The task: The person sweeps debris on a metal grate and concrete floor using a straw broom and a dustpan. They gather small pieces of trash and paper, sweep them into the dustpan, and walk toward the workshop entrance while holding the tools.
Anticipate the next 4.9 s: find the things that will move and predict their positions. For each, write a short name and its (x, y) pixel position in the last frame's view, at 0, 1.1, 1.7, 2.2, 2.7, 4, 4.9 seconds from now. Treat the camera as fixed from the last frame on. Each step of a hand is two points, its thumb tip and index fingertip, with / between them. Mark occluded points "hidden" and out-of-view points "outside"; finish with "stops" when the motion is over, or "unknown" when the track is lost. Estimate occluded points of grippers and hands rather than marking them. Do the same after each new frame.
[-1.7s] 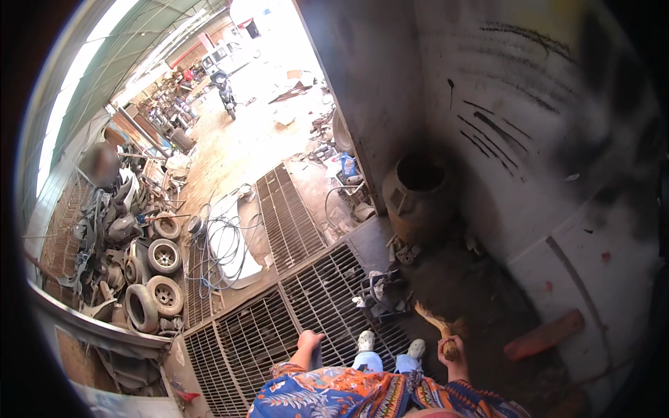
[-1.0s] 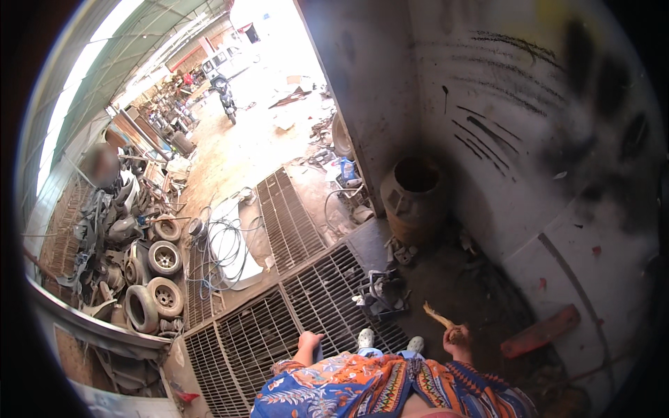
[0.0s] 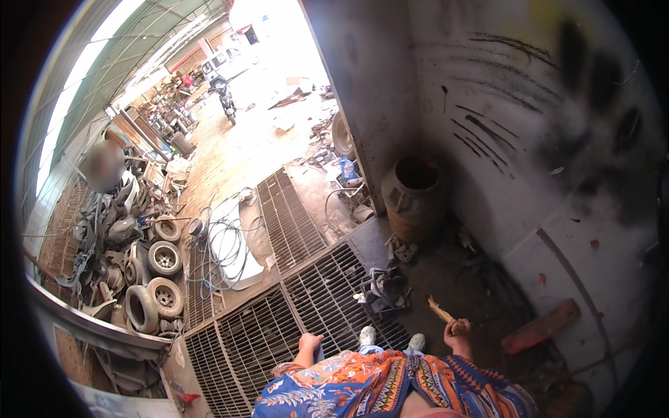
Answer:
straw broom: (445, 316) (372, 264) (297, 233) (275, 194) (281, 192) (323, 306) (369, 345)
blue can with yellow rim: (318, 353) (270, 365) (255, 345) (241, 300) (235, 270) (248, 261) hidden
left hand: (323, 337)/(314, 340) (269, 347)/(265, 350) (249, 322)/(247, 327) (238, 282)/(236, 288) (240, 258)/(235, 260) (270, 250)/(265, 248) (292, 228)/(289, 225)
right hand: (461, 318)/(460, 320) (378, 275)/(374, 278) (310, 227)/(307, 229) (284, 190)/(280, 193) (288, 196)/(281, 199) (313, 333)/(314, 316) (380, 371)/(381, 364)

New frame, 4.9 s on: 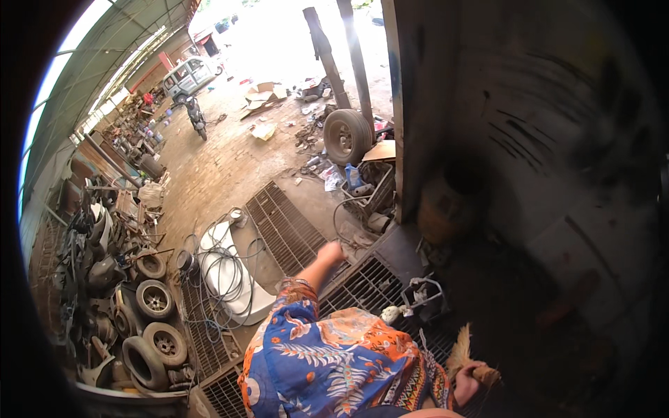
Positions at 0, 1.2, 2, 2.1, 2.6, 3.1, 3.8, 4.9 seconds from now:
straw broom: (465, 357) (481, 332) (488, 323) (488, 313) (495, 281) (497, 253) (488, 272) (493, 295)
blue can with yellow rim: hidden hidden (375, 331) (383, 335) (409, 340) (424, 341) (421, 337) (406, 348)
left hand: (343, 257)/(335, 254) (184, 209)/(175, 208) (404, 314)/(393, 312) (411, 316)/(402, 313) (424, 313)/(412, 312) (425, 313)/(415, 317) (424, 310)/(416, 313) (406, 320)/(400, 323)
right hand: (484, 375)/(483, 369) (497, 334)/(495, 332) (490, 340)/(481, 341) (487, 337)/(478, 338) (497, 325)/(501, 319) (505, 281)/(510, 270) (498, 302)/(499, 302) (502, 314)/(496, 320)

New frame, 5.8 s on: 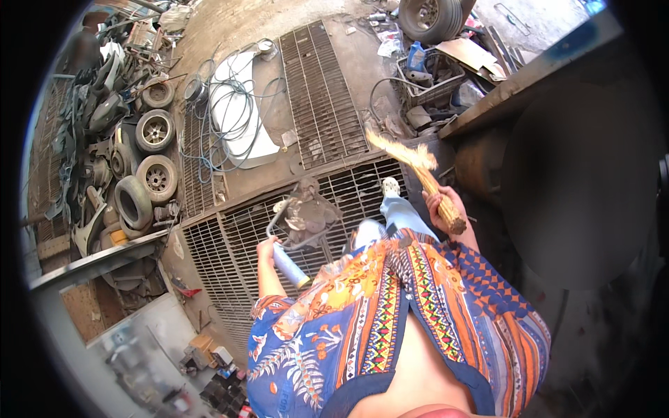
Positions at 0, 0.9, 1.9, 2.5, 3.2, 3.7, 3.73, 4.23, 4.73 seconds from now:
straw broom: (426, 178) (380, 59) outside outside outside outside outside outside outside
long-handled metal dustpan: (307, 214) (280, 133) (247, 10) outside outside stops
blue can with yellow rim: (290, 266) (248, 159) (220, 1) outside outside stops
left hand: (275, 237)/(278, 239) (237, 138)/(241, 142) (216, 0)/(218, 2) outside outside stops
right hand: (441, 186)/(426, 191) (392, 57)/(383, 63) outside outside outside outside outside outside outside

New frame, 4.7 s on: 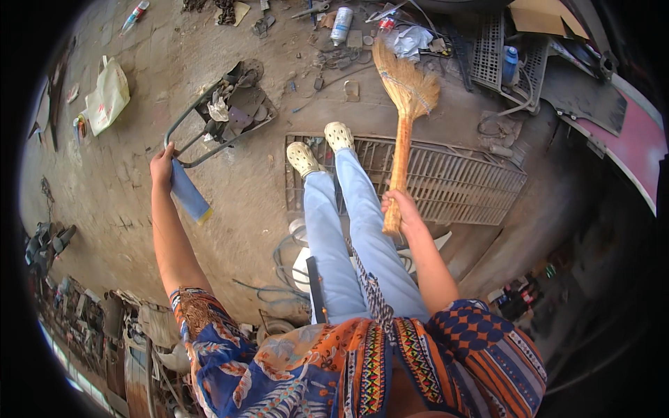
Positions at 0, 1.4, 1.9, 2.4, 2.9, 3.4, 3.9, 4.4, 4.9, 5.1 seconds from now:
straw broom: (405, 120) (292, 131) (345, 89) (307, 121) (325, 92) (305, 116) (297, 137) (302, 133) (304, 132) (309, 128)
blue can with yellow rim: (189, 193) (195, 193) (205, 191) (203, 186) (329, 221) (317, 255) (341, 245) (348, 245) (350, 241) (354, 246)
crumpled white and gray paper: (411, 42) (411, 42) (411, 42) (411, 42) (411, 42) (411, 42) (390, 51) (372, 75) (391, 52) (398, 63)
left hand: (172, 143)/(176, 154) (177, 142)/(181, 154) (179, 142)/(186, 155) (168, 153)/(164, 160) (354, 163)/(352, 168) (335, 211)/(329, 214) (348, 219)/(339, 223) (355, 217)/(347, 223) (358, 214)/(350, 219) (361, 215)/(352, 219)
right hand: (384, 195)/(384, 185) (315, 246)/(319, 230) (334, 167)/(350, 158) (308, 218)/(321, 207) (351, 195)/(357, 177) (416, 71)/(419, 67) (385, 50)/(399, 40) (380, 84)/(379, 77) (405, 46)/(404, 46) (418, 57)/(415, 56)

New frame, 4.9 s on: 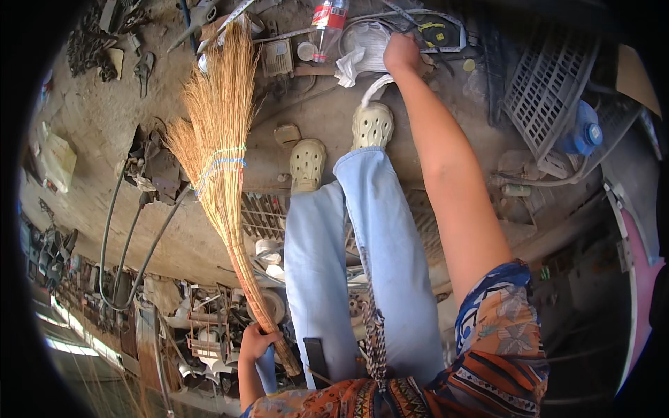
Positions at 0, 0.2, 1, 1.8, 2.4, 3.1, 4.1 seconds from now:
straw broom: (228, 214) (227, 222) (236, 249) (264, 248) (296, 256) (308, 249) (325, 240)
blue can with yellow rim: (266, 368) (267, 374) (272, 372) (306, 368) (330, 369) (341, 369) (366, 359)
crumpled white and gray paper: (365, 54) (370, 88) (393, 21) (456, 80) hidden (220, 118) (199, 128)
left hand: (278, 335)/(274, 332) (278, 343)/(273, 338) (281, 352)/(279, 350) (308, 342)/(305, 339) (334, 349)/(333, 347) (347, 345)/(346, 343) (368, 336)/(367, 334)
right hand: (392, 44)/(392, 42) (408, 77)/(405, 73) (405, 3)/outside (509, 98)/(528, 90) unknown

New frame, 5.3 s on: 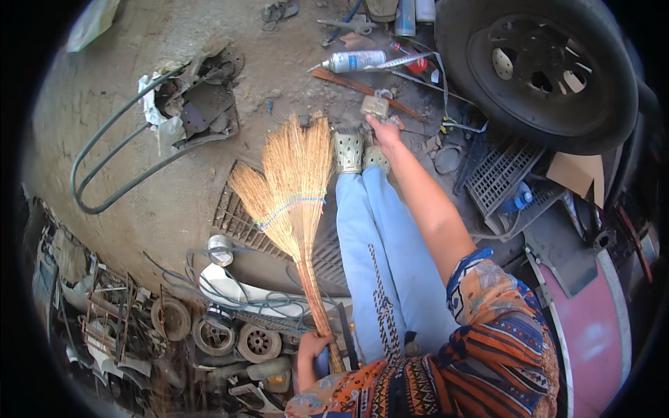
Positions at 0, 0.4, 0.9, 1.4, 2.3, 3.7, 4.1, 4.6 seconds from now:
straw broom: (300, 240) (298, 253) (270, 297) (257, 395) (288, 305) (320, 291) (390, 297) (439, 198)
blue can with yellow rim: (322, 362) (303, 379) (289, 383) (278, 414) (301, 359) (272, 400) (256, 355) (239, 351)
dusty power adapter with cable: (375, 107) (447, 141) (494, 160) (458, 123) hidden (42, 211) stops
left hand: (334, 339)/(328, 339) (320, 354)/(315, 352) (302, 360)/(302, 358) outside/(288, 401) (297, 322)/(302, 321) (249, 356)/(259, 354) (240, 310)/(245, 311) (230, 308)/(235, 308)
right hand: (364, 119)/(366, 122) (434, 156)/(434, 162) (495, 191)/(495, 192) (479, 182)/(487, 176) unknown

